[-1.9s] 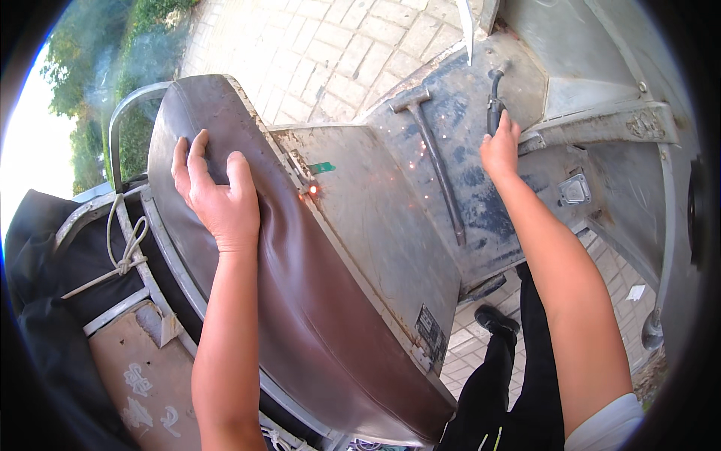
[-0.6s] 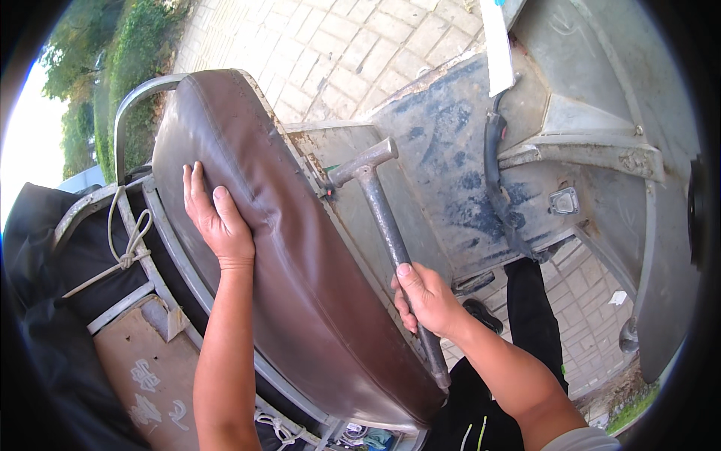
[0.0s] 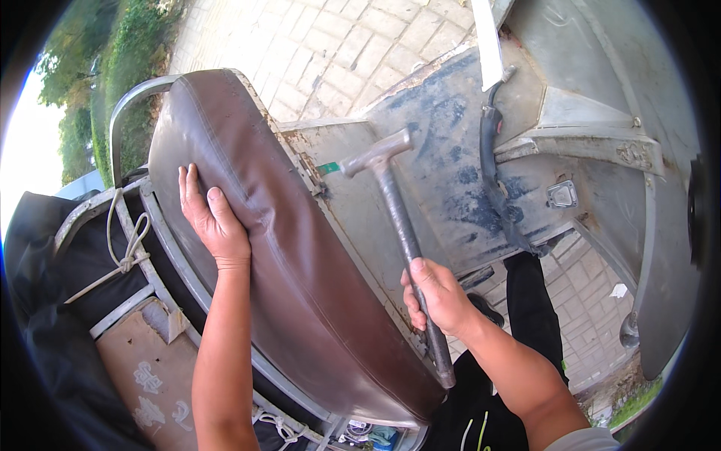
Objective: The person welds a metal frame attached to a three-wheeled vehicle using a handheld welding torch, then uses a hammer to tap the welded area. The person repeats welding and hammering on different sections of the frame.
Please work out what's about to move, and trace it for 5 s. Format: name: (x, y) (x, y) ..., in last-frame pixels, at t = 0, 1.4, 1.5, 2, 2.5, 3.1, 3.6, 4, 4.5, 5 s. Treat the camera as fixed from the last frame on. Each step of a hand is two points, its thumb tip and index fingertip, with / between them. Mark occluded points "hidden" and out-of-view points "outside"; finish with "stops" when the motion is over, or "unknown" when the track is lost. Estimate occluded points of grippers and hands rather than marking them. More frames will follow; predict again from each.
metal hammer: (408, 239) (397, 208) (406, 196) (377, 225) (396, 244) (423, 232) (393, 247) (377, 221) (462, 209) (476, 346)
right hand: (419, 254)/(407, 281) (404, 217)/(392, 249) (403, 214)/(389, 245) (389, 242)/(392, 270) (399, 269)/(396, 293) (412, 264)/(404, 289) (401, 272)/(397, 296) (386, 238)/(386, 266) (465, 221)/(458, 250) (483, 364)/(472, 381)

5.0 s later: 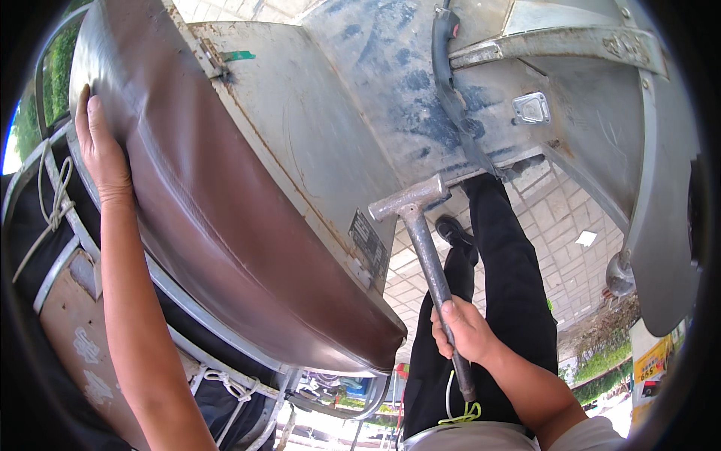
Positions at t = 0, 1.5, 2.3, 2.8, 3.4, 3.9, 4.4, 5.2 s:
metal hammer: (435, 276) (395, 71) stops
black welding torch: (444, 36) (447, 32) (526, 334) (481, 210) (446, 178) (442, 178) (440, 180) (446, 189)
left hand: (94, 102)/(88, 88) (202, 235)/(152, 194) (221, 190)/(173, 167) (204, 218)/(169, 216) (203, 223)/(168, 220) unknown
right hand: (445, 300)/(433, 322) (432, 52)/(458, 37) (516, 358)/(529, 274) (465, 213)/(479, 201) (423, 169)/(460, 178) (423, 172)/(458, 176) (418, 168)/(458, 179) (428, 182)/(462, 188)

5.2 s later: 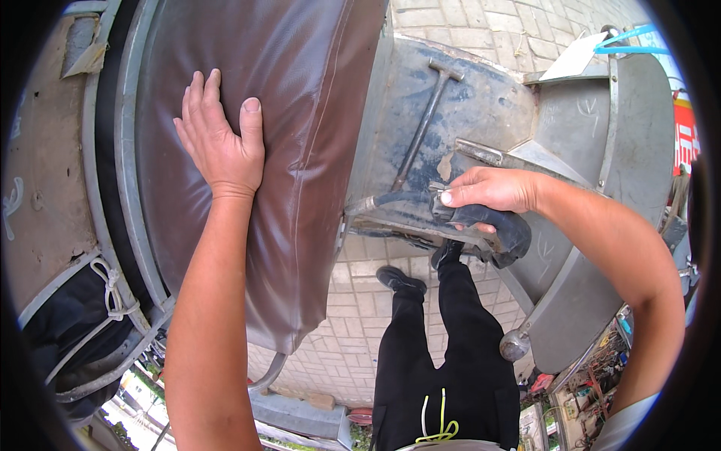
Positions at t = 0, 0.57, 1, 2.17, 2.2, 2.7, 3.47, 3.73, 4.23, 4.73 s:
black welding torch: (454, 209) (454, 212) (453, 213) (453, 221) stops
right hand: (442, 199)/(452, 218) (442, 201)/(447, 221) (444, 202)/(449, 223) (442, 210)/(447, 230) (442, 210)/(447, 230) (442, 210)/(447, 231) (444, 208)/(445, 229) (444, 210)/(445, 229) stops

